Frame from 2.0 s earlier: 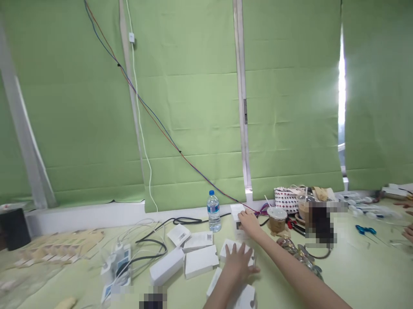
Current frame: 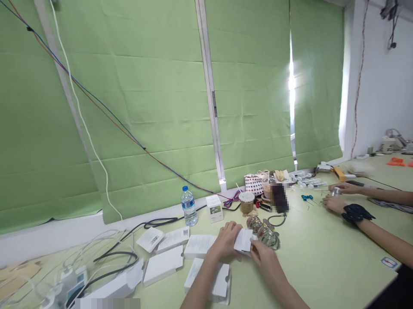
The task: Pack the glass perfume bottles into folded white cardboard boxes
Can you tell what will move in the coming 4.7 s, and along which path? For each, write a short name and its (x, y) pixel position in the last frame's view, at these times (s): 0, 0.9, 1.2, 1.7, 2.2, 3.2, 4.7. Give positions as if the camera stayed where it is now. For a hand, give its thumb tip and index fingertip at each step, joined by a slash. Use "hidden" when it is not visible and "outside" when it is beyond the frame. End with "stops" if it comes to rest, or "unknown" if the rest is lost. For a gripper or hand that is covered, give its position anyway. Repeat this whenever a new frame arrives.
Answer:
white perfume carton with barcode: (243, 240) (236, 241) (236, 241) (236, 241) (243, 245) (260, 257) (229, 241)
small metallic perfume cap: hidden (264, 278) (260, 290) (278, 264) (285, 242) (283, 241) hidden
left hand: (244, 263)/(244, 231) (241, 298)/(244, 278) (244, 286)/(246, 287) (254, 263)/(268, 253) (232, 255)/(244, 236) (249, 262)/(263, 246) (234, 244)/(225, 228)
right hand: (253, 252)/(249, 251) (267, 285)/(262, 284) (266, 299)/(259, 293) (277, 268)/(275, 267) (283, 248)/(277, 244) (257, 272)/(259, 251) (285, 251)/(269, 244)

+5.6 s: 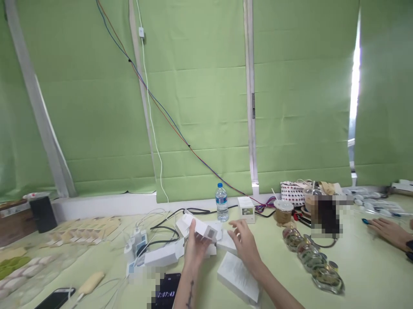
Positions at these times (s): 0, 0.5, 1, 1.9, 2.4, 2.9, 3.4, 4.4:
white perfume carton with barcode: (205, 229) (210, 233) (191, 226) (181, 230) stops
white carton with green picture: (226, 242) (226, 242) (233, 242) (240, 231) (195, 229) (198, 228) (208, 229) (204, 229)
white carton with red picture: (239, 277) (239, 277) (239, 277) (239, 277) (239, 277) (239, 277) (239, 277) (241, 254)
left hand: (197, 220)/(202, 223) (203, 225)/(208, 229) (191, 222)/(173, 217) (237, 246)/(226, 215) (184, 227)/(171, 218) (200, 236)/(199, 221) (204, 238)/(212, 218) (227, 239)/(229, 225)
right hand: (229, 230)/(226, 225) (221, 241)/(219, 240) (240, 239)/(244, 232) (259, 226)/(259, 221) (225, 219)/(226, 221) (214, 223)/(211, 224) (214, 227)/(210, 215) (249, 276)/(242, 242)

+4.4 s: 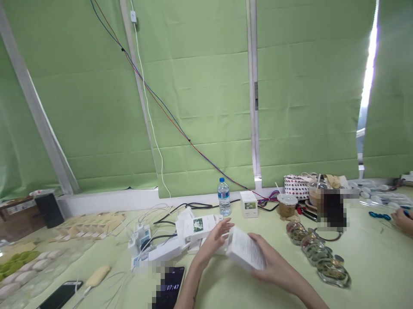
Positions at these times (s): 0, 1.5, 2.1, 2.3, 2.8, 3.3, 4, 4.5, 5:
white carton with red picture: (245, 249) (208, 201) (202, 190) (207, 197) (193, 207) (192, 222) (198, 219) stops
white carton with picture and barcode: (249, 203) (249, 203) (249, 203) (249, 203) (249, 203) (247, 203) (268, 256) (268, 259) (254, 268)
left hand: (231, 235)/(232, 220) (214, 199)/(200, 191) (198, 182)/(188, 184) (201, 188)/(194, 191) (198, 197)/(185, 192) (215, 212)/(212, 202) (270, 285)/(269, 244) (268, 266)/(273, 247) (261, 304)/(259, 261)
right hand: (254, 271)/(246, 237) (246, 212)/(241, 215) (229, 217)/(227, 218) (222, 204)/(222, 213) (229, 210)/(226, 209) (246, 204)/(247, 198) (278, 260)/(277, 266) (274, 262)/(276, 270) (290, 267)/(296, 277)

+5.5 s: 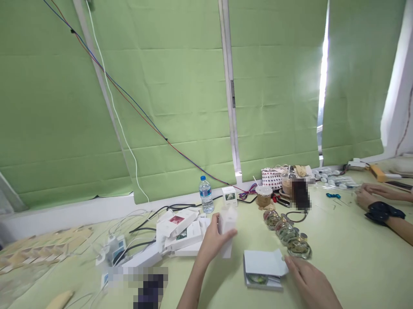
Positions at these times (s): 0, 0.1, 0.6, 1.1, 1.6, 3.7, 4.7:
white carton with picture and barcode: (227, 229) (229, 233) (232, 231) (227, 229) (224, 228) (220, 222) (220, 222)
white carton with dark green label: (230, 196) (230, 196) (230, 196) (230, 196) hidden (249, 213) (241, 206)
left hand: (236, 228)/(226, 215) (221, 215)/(228, 218) (221, 216)/(230, 223) unknown
right hand: (286, 258)/(282, 260) (269, 261)/(264, 251) (244, 239)/(241, 242) (247, 204)/(247, 203) unknown

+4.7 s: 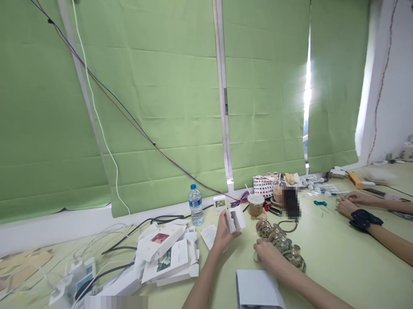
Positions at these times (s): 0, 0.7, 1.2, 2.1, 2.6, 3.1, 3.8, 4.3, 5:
white carton with dark green label: (235, 220) (238, 235) (240, 238) (242, 227) (239, 226) (235, 231) (238, 233) (238, 233) (242, 230)
small silver perfume cap: (256, 256) hidden hidden (259, 256) (259, 256) (254, 249) (301, 250) (314, 251) (313, 259)
left hand: (241, 234)/(231, 212) (244, 256)/(239, 225) (247, 263)/(241, 230) (251, 241)/(239, 221) (247, 240)/(236, 220) (239, 238)/(222, 216) (310, 256)/(303, 252) (324, 265)/(316, 253) (245, 239)/(236, 211)
right hand: (265, 254)/(259, 257) (240, 233)/(241, 234) (243, 235)/(243, 238) (314, 267)/(312, 271) (284, 248)/(282, 257) (259, 252)/(254, 257) (321, 252)/(314, 249) (322, 256)/(312, 245) (290, 240)/(278, 236)

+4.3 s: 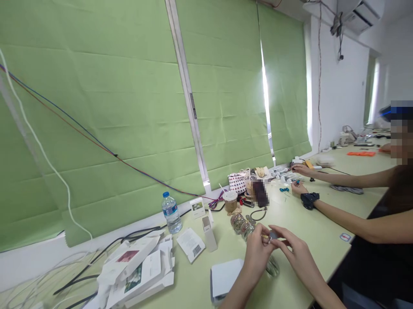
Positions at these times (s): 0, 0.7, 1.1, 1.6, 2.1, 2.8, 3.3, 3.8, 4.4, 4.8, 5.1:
white carton with dark green label: (209, 233) (216, 230) (187, 225) (155, 227) (163, 225) (173, 228) (178, 251) (175, 255) stops
white carton with olive label: (197, 207) (197, 207) (197, 207) (197, 207) (197, 207) (197, 207) (195, 213) (194, 234) (191, 289) outside outside
folded white cardboard insert: hidden hidden (207, 219) (190, 216) hidden hidden (202, 231) stops
small silver perfume cap: (273, 235) (275, 242) (276, 246) stops
left hand: (278, 245)/(272, 237) (220, 238)/(211, 213) (190, 232)/(192, 214) (160, 228)/(163, 215) (158, 216)/(168, 221) (176, 221)/(164, 222) (180, 236)/(176, 225) (191, 234)/(183, 216) outside/(208, 265) outside/(200, 296) outside/(198, 289)
right hand: (275, 238)/(269, 231) (252, 230)/(244, 229) (215, 213)/(215, 222) (199, 208)/(202, 213) (178, 234)/(175, 226) (188, 224)/(190, 230) (194, 210)/(194, 205) unknown

